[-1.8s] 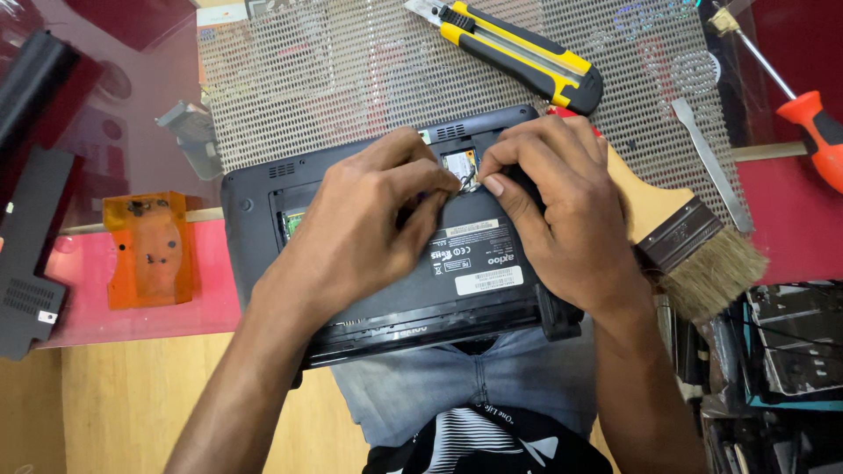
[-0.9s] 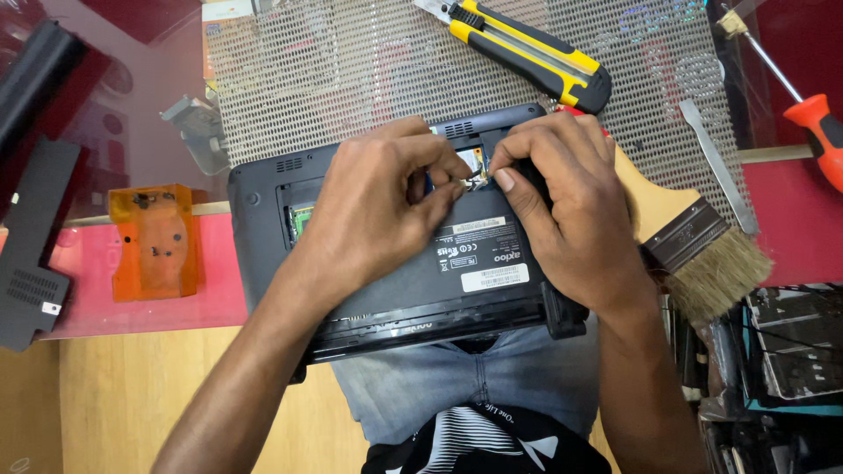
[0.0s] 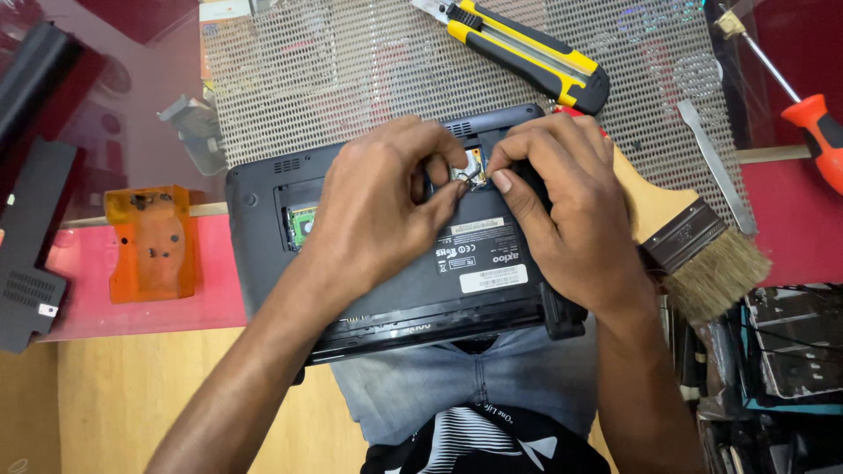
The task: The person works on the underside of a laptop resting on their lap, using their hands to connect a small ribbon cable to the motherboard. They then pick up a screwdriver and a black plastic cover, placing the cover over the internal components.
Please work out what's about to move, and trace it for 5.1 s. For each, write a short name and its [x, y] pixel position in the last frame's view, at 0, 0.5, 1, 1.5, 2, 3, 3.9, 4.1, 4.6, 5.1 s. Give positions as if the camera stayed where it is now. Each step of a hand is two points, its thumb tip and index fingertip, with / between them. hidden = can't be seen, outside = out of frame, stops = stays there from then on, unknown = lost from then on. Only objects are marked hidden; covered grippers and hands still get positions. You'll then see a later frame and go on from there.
left hand: [456, 198]/[460, 180] [453, 202]/[464, 197] [448, 206]/[467, 200] [443, 214]/[471, 209] [437, 207]/[456, 178] [466, 196]/[462, 174] [454, 205]/[461, 197] [450, 201]/[464, 197] [458, 201]/[461, 205] [437, 206]/[461, 202]

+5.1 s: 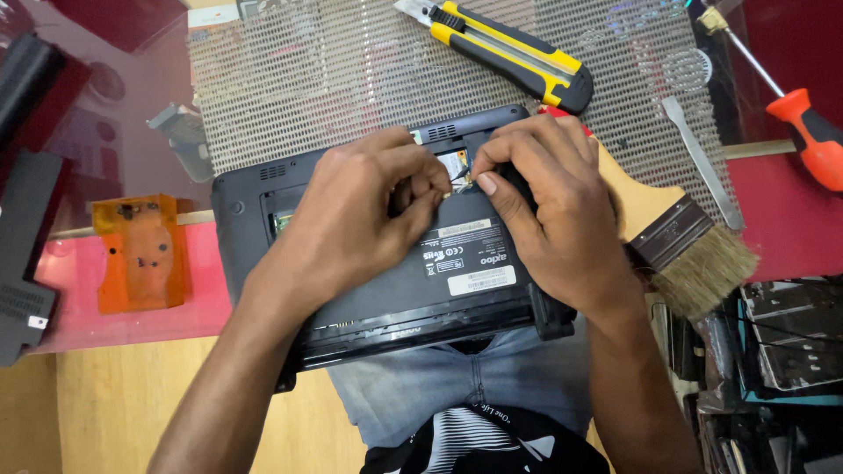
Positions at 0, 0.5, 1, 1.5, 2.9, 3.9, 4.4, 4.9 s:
left hand: [422, 210]/[446, 205] [447, 212]/[438, 185] [423, 197]/[444, 181] [442, 205]/[443, 186] [427, 199]/[461, 190] [460, 200]/[460, 194] [463, 190]/[468, 182] [476, 192]/[478, 180]
right hand: [481, 179]/[481, 182] [480, 185]/[482, 187] [505, 174]/[490, 166] [520, 172]/[505, 169] [529, 170]/[503, 162] [527, 167]/[500, 176] [526, 175]/[499, 170] [532, 173]/[502, 170]

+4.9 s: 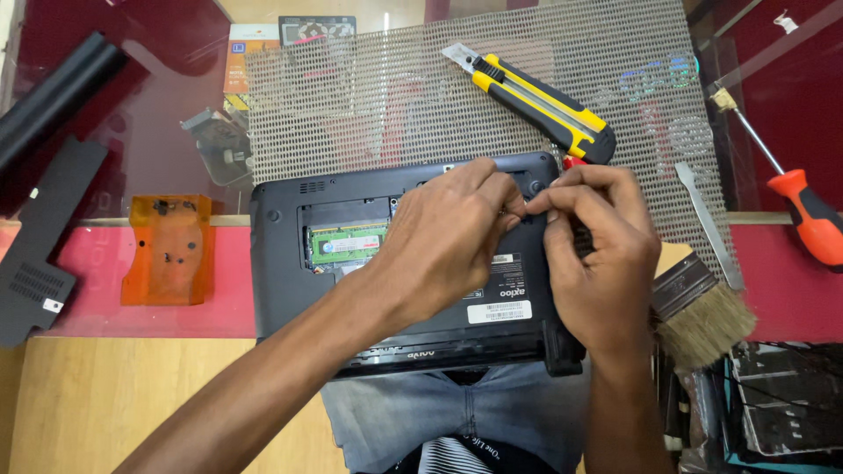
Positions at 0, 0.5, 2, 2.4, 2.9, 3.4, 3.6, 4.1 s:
left hand: [505, 227]/[508, 217] [514, 228]/[511, 227] [516, 231]/[512, 222] [511, 233]/[511, 222] [502, 234]/[498, 226] [508, 234]/[500, 224] [505, 236]/[493, 230] [509, 232]/[497, 220]
right hand: [562, 217]/[535, 210] [558, 218]/[542, 219] [564, 216]/[541, 223] [566, 211]/[545, 219] [564, 211]/[547, 215] [561, 213]/[545, 219] [561, 216]/[548, 222] [699, 356]/[696, 369]

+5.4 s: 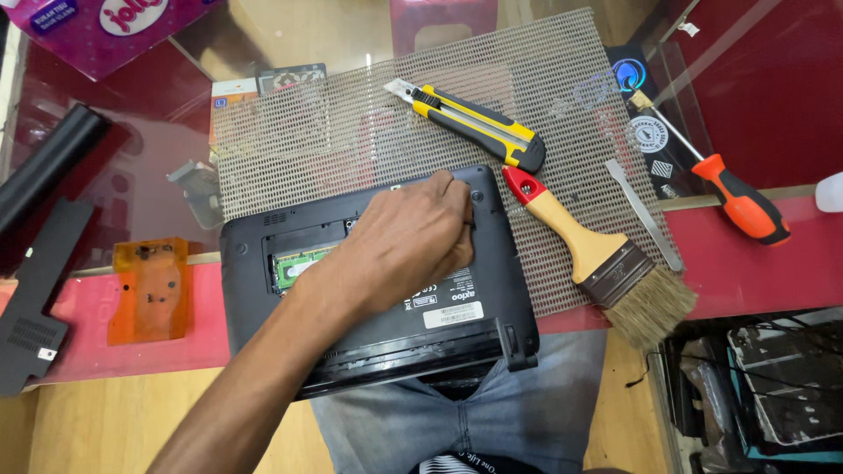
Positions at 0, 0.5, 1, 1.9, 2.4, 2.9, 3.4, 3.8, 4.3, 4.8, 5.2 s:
left hand: [456, 250]/[448, 225] [456, 249]/[455, 243] [433, 246]/[453, 244] [439, 245]/[447, 241] [440, 245]/[456, 240] [432, 243]/[452, 241] [432, 241]/[454, 246] [436, 246]/[450, 251] [429, 239]/[448, 240] [438, 243]/[451, 241] [430, 244]/[454, 239]

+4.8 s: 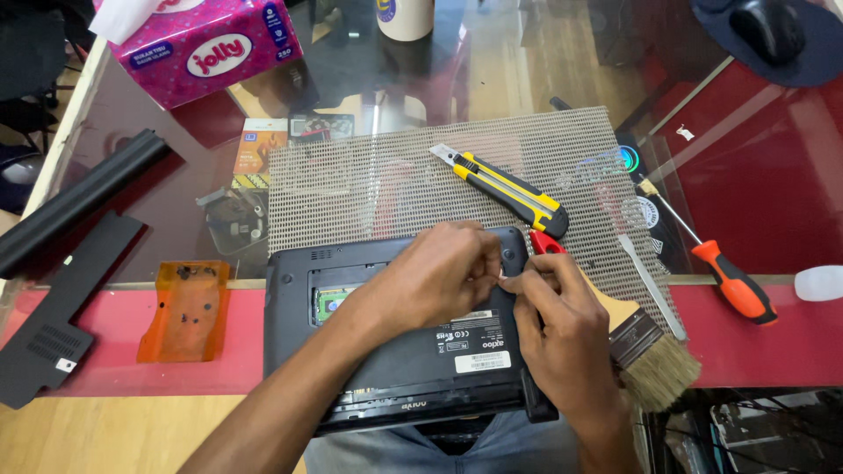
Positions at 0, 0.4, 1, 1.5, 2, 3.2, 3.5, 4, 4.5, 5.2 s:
right hand: [528, 297]/[509, 293] [523, 291]/[509, 283] [521, 297]/[505, 285] [516, 301]/[501, 287] [518, 303]/[506, 298] [509, 305]/[503, 286] stops

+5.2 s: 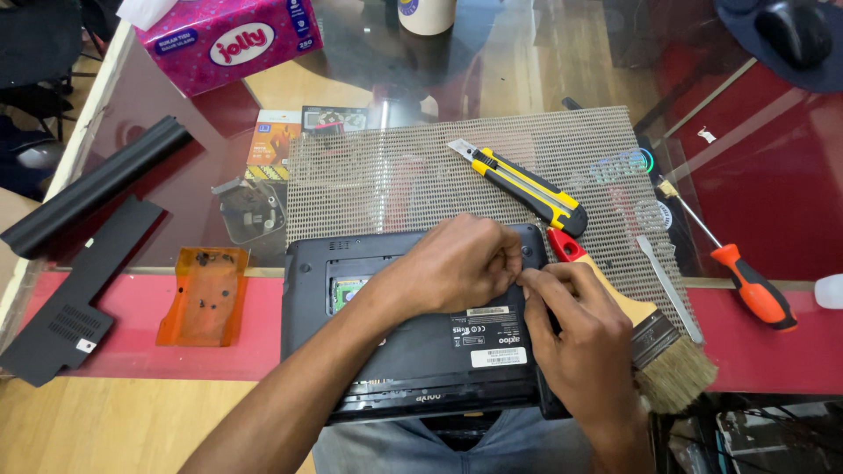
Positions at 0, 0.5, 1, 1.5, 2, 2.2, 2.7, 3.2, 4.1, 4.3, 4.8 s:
left hand: [496, 283]/[508, 287] [494, 287]/[508, 285] [491, 256]/[509, 262] [469, 261]/[476, 261] [467, 287]/[479, 269] [455, 278]/[481, 272] [465, 271]/[477, 274] [473, 256]/[474, 258] [501, 282]/[477, 251] [502, 278]/[477, 250] [513, 279]/[479, 253]
right hand: [530, 293]/[521, 279] [526, 300]/[520, 281] [523, 298]/[517, 290] [520, 289]/[534, 297] [514, 285]/[526, 291] [513, 282]/[503, 278] [515, 287]/[487, 275] [523, 282]/[510, 273] [532, 295]/[511, 277] [533, 295]/[520, 280] [531, 298]/[526, 281]

